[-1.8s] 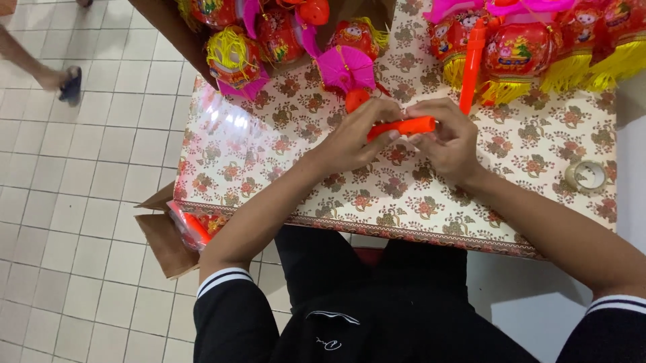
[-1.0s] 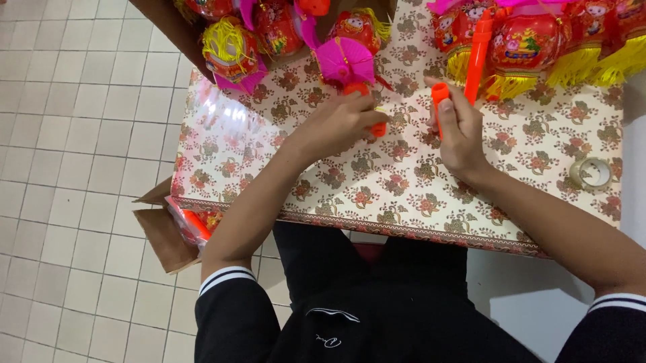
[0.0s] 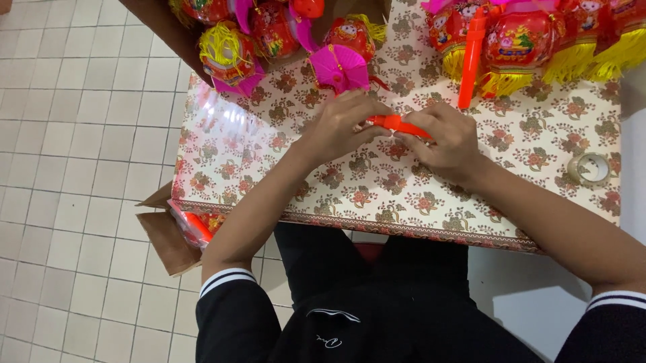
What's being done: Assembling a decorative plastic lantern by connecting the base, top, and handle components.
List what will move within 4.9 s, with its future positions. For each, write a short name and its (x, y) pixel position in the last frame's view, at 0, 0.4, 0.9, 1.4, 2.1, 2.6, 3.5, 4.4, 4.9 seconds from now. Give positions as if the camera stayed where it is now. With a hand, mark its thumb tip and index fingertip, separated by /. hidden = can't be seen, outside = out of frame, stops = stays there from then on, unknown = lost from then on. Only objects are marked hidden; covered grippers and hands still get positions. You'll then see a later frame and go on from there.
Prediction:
red lantern with pink roof: (344, 56) (344, 56) (344, 56) (344, 56) (344, 56) (344, 56) (344, 56) (344, 56) (363, 111)
orange plastic handle stick: (414, 129) (405, 129) (406, 118) (410, 115) (409, 100) (408, 100) (404, 114) (409, 120) (443, 105)
left hand: (391, 131)/(390, 115) (390, 133)/(389, 120) (387, 124)/(390, 111) (384, 119)/(388, 104) (376, 108)/(380, 89) (377, 107)/(380, 89) (382, 117)/(380, 105) (345, 73)/(353, 58) (334, 129)/(368, 63)
right hand: (401, 132)/(404, 118) (399, 135)/(402, 122) (400, 130)/(408, 110) (419, 116)/(417, 106) (432, 102)/(429, 89) (435, 101)/(426, 95) (420, 104)/(412, 107) (419, 120)/(403, 126) (454, 109)/(432, 123)

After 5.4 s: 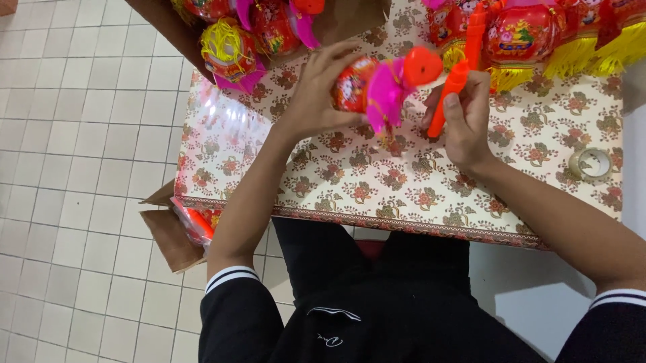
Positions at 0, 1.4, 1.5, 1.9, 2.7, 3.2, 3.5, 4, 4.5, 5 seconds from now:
red lantern with pink roof: (373, 89) (361, 117) (367, 121) (364, 130) (360, 131) (355, 133) (358, 164) (357, 180) (357, 177) (359, 161)
orange plastic handle stick: (447, 99) (390, 200) (391, 205) (376, 214) (370, 217) (357, 220) (349, 243) (359, 261) (352, 260) (346, 246)
left hand: (371, 121)/(364, 51) (349, 79)/(375, 90) (349, 94)/(377, 88) (333, 113)/(371, 95) (341, 122)/(362, 120) (344, 123)/(353, 128) (346, 134)/(352, 146) (358, 154)/(369, 167) (356, 144)/(358, 161) (346, 140)/(350, 147)
right hand: (450, 93)/(450, 83) (449, 144)/(423, 96) (437, 156)/(410, 108) (430, 127)/(412, 120) (399, 137)/(404, 141) (398, 129)/(394, 123) (419, 137)/(420, 119) (410, 171)/(403, 172) (403, 158)/(404, 159) (408, 135)/(398, 134)

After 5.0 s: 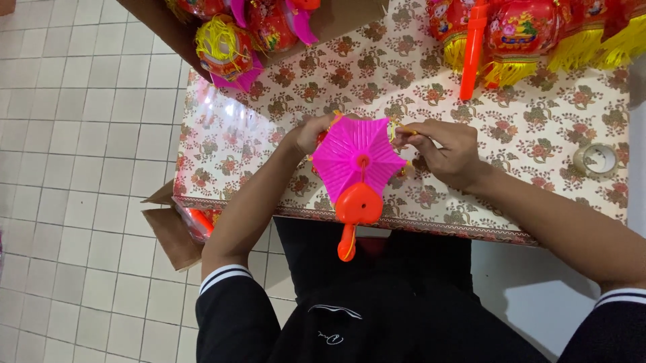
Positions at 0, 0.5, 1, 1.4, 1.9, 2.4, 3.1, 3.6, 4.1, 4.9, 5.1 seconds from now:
red lantern with pink roof: (358, 157) (349, 113) (371, 88) (376, 79) (385, 80) (398, 81) (395, 70) (388, 64) (388, 63) (406, 81) (398, 73)
orange plastic handle stick: (347, 243) (385, 198) (445, 137) (457, 99) (451, 87) (465, 75) (457, 76) (451, 56) (446, 60) (469, 40) (453, 32)
left hand: (345, 136)/(350, 143) (346, 114)/(357, 111) (338, 110)/(355, 85) (335, 102)/(356, 81) (350, 107)/(364, 74) (378, 111)/(376, 64) (370, 98)/(370, 58) (363, 93)/(359, 52) (366, 97)/(360, 57) (391, 120)/(361, 75) (386, 111)/(355, 71)
right hand: (407, 131)/(398, 130) (426, 108)/(417, 100) (479, 152)/(481, 127) (432, 128)/(448, 113) (418, 118)/(424, 114) (425, 123)/(425, 113) (418, 131)/(412, 118) (423, 129)/(411, 131) (398, 130)/(399, 144) (408, 126)/(421, 124) (398, 137)/(409, 135)

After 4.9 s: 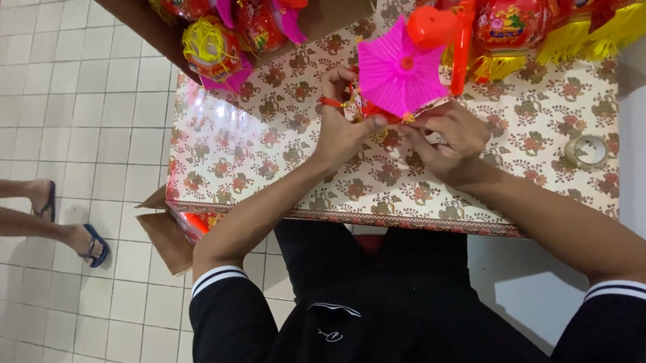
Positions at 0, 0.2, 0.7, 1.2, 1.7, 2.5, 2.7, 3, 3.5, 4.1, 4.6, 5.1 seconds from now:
red lantern with pink roof: (398, 79) (389, 70) (389, 68) (412, 84) (431, 76) (412, 84) (411, 80) (401, 73) (379, 64) (378, 66) (356, 54) (390, 79)
orange plastic handle stick: (459, 35) (444, 28) (448, 34) (482, 46) (501, 68) (484, 53) (485, 55) (480, 49) (435, 21) (443, 29) (430, 40) (458, 60)
left hand: (384, 118)/(352, 73) (379, 109)/(347, 69) (373, 105)/(348, 66) (388, 124)/(369, 76) (355, 81)/(362, 85) (397, 132)/(373, 60) (391, 124)/(382, 66) (380, 117)/(380, 67) (359, 101)/(360, 64) (353, 105)/(359, 64) (335, 94)/(345, 56) (366, 119)/(370, 66)
right hand: (401, 124)/(414, 121) (392, 134)/(402, 133) (421, 129)/(416, 135) (398, 136)/(424, 79) (420, 116)/(430, 111) (407, 130)/(435, 62) (405, 134)/(436, 62) (399, 127)/(440, 72) (402, 122)/(419, 97) (390, 141)/(392, 135) (385, 157)/(384, 150) (394, 143)/(398, 156)

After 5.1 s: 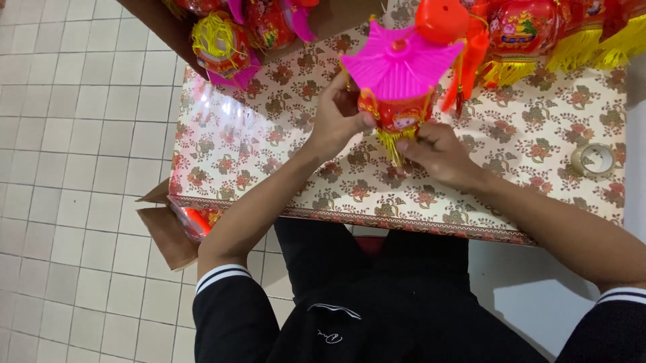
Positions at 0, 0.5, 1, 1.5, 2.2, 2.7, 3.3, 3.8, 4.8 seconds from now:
red lantern with pink roof: (399, 81) (398, 84) (391, 81) (406, 99) (403, 89) (389, 76) (410, 103) (385, 76) (393, 74)
left hand: (373, 120)/(378, 68) (386, 136)/(378, 81) (377, 131)/(367, 74) (394, 157)/(377, 91) (391, 145)/(370, 80) (372, 120)/(360, 66) (386, 148)/(393, 90) (348, 110)/(371, 65) (371, 123)/(363, 57)
right hand: (399, 146)/(403, 159) (390, 161)/(392, 161) (378, 164)/(394, 177) (372, 155)/(386, 153) (401, 150)/(421, 133) (393, 147)/(405, 155) (396, 150)/(403, 151) (397, 147)/(410, 158) (429, 123)/(437, 114)

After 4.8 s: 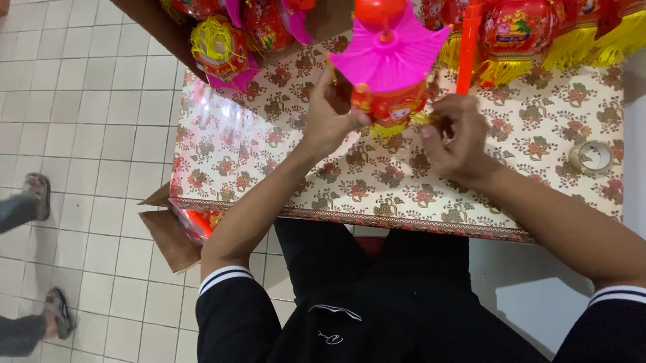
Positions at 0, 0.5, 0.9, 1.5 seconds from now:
red lantern with pink roof: (390, 73) (401, 79) (410, 82) (393, 70)
orange plastic handle stick: hidden (363, 44) (363, 38) (335, 34)
left hand: (368, 121)/(360, 57) (388, 127)/(367, 79) (402, 135)/(370, 72) (393, 113)/(358, 73)
right hand: (427, 121)/(434, 112) (426, 117)/(435, 117) (418, 141)/(429, 130) (408, 136)/(405, 133)

